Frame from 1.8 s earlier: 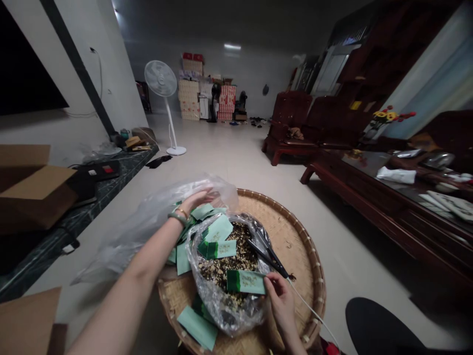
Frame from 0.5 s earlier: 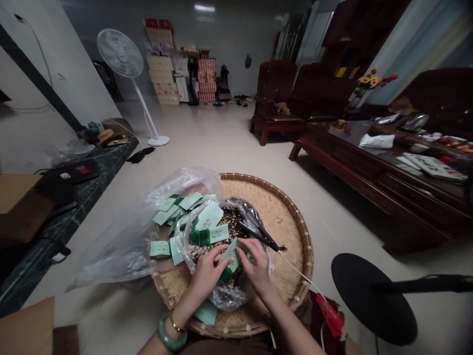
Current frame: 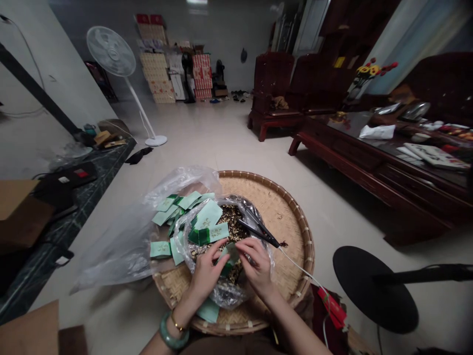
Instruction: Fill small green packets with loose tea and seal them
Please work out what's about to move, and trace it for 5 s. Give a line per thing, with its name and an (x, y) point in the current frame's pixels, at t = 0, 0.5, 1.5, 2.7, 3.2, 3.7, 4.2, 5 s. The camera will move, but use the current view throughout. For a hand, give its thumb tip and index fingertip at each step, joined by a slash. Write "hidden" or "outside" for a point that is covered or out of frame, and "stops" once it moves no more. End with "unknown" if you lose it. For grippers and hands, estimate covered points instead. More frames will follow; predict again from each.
small green tea packet: (231, 258) (230, 257) (231, 252) (225, 256) (213, 246) (209, 245) (206, 244) (204, 246)
left hand: (226, 254)/(226, 240) (225, 254)/(225, 238) (216, 247)/(222, 242) (221, 263)/(230, 244) (217, 249)/(212, 237) (214, 248)/(207, 237) stops
right hand: (242, 251)/(235, 245) (242, 251)/(235, 246) (236, 252)/(229, 256) (223, 252)/(226, 268) (238, 255)/(232, 238) (225, 281)/(219, 247) (231, 252)/(224, 240) (229, 272)/(217, 242)

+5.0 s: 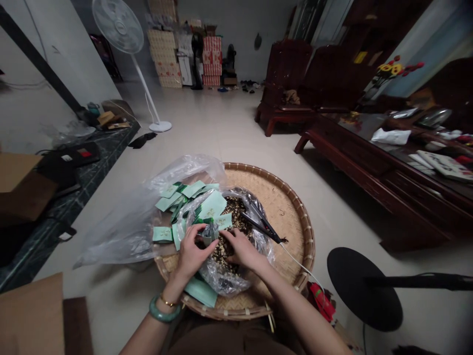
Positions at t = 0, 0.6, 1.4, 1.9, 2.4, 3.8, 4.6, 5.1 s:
small green tea packet: (208, 235) (211, 234) (221, 235) (220, 235) (221, 236) (217, 237) stops
handful of loose tea: hidden (238, 234) (238, 220) hidden hidden hidden hidden hidden
left hand: (214, 238)/(208, 226) (218, 238)/(212, 227) (227, 238)/(224, 227) (226, 238)/(220, 229) (227, 240)/(220, 225) (223, 242)/(220, 230) (222, 244)/(224, 231) (223, 245)/(224, 230)
right hand: (229, 262)/(220, 232) (240, 225)/(235, 224) (252, 208)/(239, 207) (248, 215)/(232, 214) (252, 215)/(238, 216) (227, 236)/(221, 232) (234, 236)/(225, 238) (227, 239)/(216, 241)

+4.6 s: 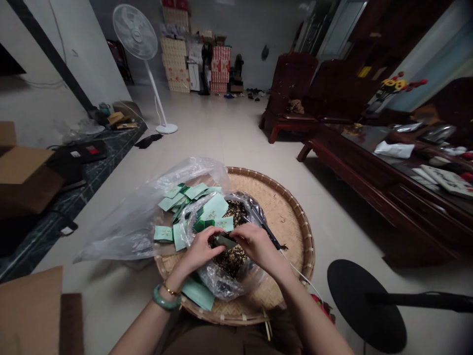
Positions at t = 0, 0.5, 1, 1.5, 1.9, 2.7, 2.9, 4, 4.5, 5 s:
small green tea packet: (223, 241) (220, 241) (227, 241) (224, 244) (223, 243) (232, 233) (233, 235) (231, 236) (227, 248) (231, 241)
left hand: (223, 246)/(225, 233) (223, 247)/(225, 232) (222, 245)/(223, 234) (226, 252)/(226, 234) (226, 254)/(228, 237) (237, 253)/(234, 249) (233, 255)/(231, 253) (231, 239)/(232, 233) (229, 238)/(231, 239) (239, 247)/(237, 243)
right hand: (235, 238)/(227, 239) (229, 241)/(217, 242) (239, 238)/(231, 238) (234, 240)/(226, 240) (229, 243)/(228, 246) (243, 220)/(243, 224) (245, 223)/(246, 228) (237, 236)/(234, 236) (234, 238)/(231, 237) (232, 232)/(234, 230)

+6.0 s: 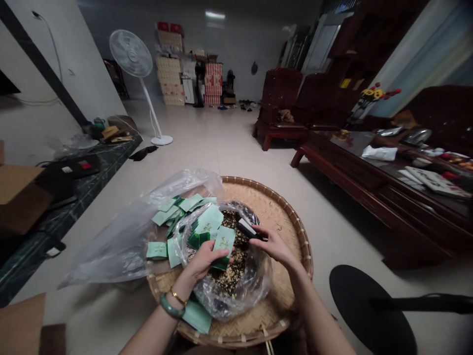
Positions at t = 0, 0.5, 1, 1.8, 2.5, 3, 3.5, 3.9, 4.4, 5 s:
small green tea packet: (222, 247) (227, 255) (230, 250) (227, 249) (231, 255) (228, 265) stops
black handheld heat sealer: (253, 232) (241, 238) (255, 238) (251, 234) (271, 254) (271, 254) (254, 247) (247, 248) (249, 253) (272, 264)
left hand: (231, 251)/(230, 247) (237, 258)/(232, 254) (236, 254)/(234, 255) (234, 253)/(232, 253) (235, 249)/(234, 243) (226, 242)/(230, 243) (232, 256)/(229, 257) (237, 261)/(233, 255) (234, 256)/(229, 250) (232, 246)/(231, 251)
right hand: (249, 240)/(248, 227) (238, 243)/(236, 237) (247, 234)/(243, 235) (247, 239)/(245, 231) (235, 245)/(236, 251) (235, 248)/(237, 252) (253, 249)/(250, 233) (249, 255)/(246, 242) (252, 248)/(249, 238) (231, 248)/(231, 250)

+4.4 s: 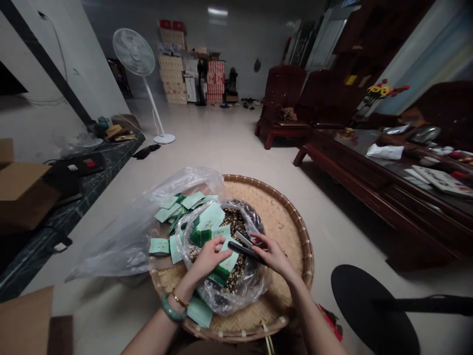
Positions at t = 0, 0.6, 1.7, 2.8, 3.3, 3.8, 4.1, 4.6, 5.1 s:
small green tea packet: (216, 234) (216, 234) (217, 232) (232, 263) (232, 261) (234, 249) (234, 257) (231, 256) (231, 251)
black handheld heat sealer: (250, 249) (272, 261) (253, 254) (265, 247) stops
left hand: (235, 252)/(230, 247) (233, 242)/(232, 248) (211, 235)/(212, 236) (234, 259)/(235, 260) (233, 258)/(234, 258) (225, 249)/(227, 246) (227, 250)/(231, 247) (222, 245)/(224, 246) (222, 258)/(232, 240)
right hand: (252, 245)/(250, 235) (232, 245)/(232, 246) (252, 257)/(252, 240) (245, 251)/(240, 240) (245, 253)/(241, 242) (245, 248)/(244, 250) (235, 257)/(230, 262) (241, 257)/(230, 256) (241, 249)/(229, 251)

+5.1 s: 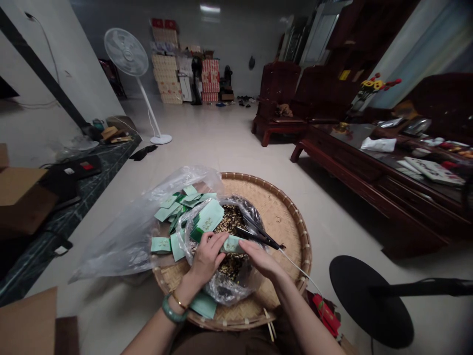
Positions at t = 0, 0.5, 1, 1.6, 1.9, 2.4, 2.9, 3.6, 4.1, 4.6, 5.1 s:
small green tea packet: (230, 244) (227, 241) (212, 234) (208, 229) (208, 229) (213, 234) (220, 240) (221, 244) (220, 243) (220, 245) (216, 242)
handful of loose tea: hidden hidden hidden hidden hidden (235, 245) (241, 238) (232, 231) hidden hidden hidden
left hand: (222, 251)/(231, 234) (220, 251)/(222, 227) (214, 237)/(210, 224) (210, 233)/(203, 221) (210, 234)/(203, 221) (215, 239)/(209, 225) (220, 246)/(218, 231) (226, 247)/(224, 230) (224, 248)/(219, 230) (223, 250)/(222, 231) (221, 245)/(217, 229)
right hand: (239, 241)/(228, 244) (233, 241)/(227, 246) (231, 240)/(227, 242) (220, 268)/(209, 250) (227, 253)/(222, 245) (242, 230)/(236, 233) (246, 226)/(243, 223) (250, 213)/(235, 213) (229, 239)/(220, 233) (229, 241)/(218, 235) (248, 249)/(240, 251)

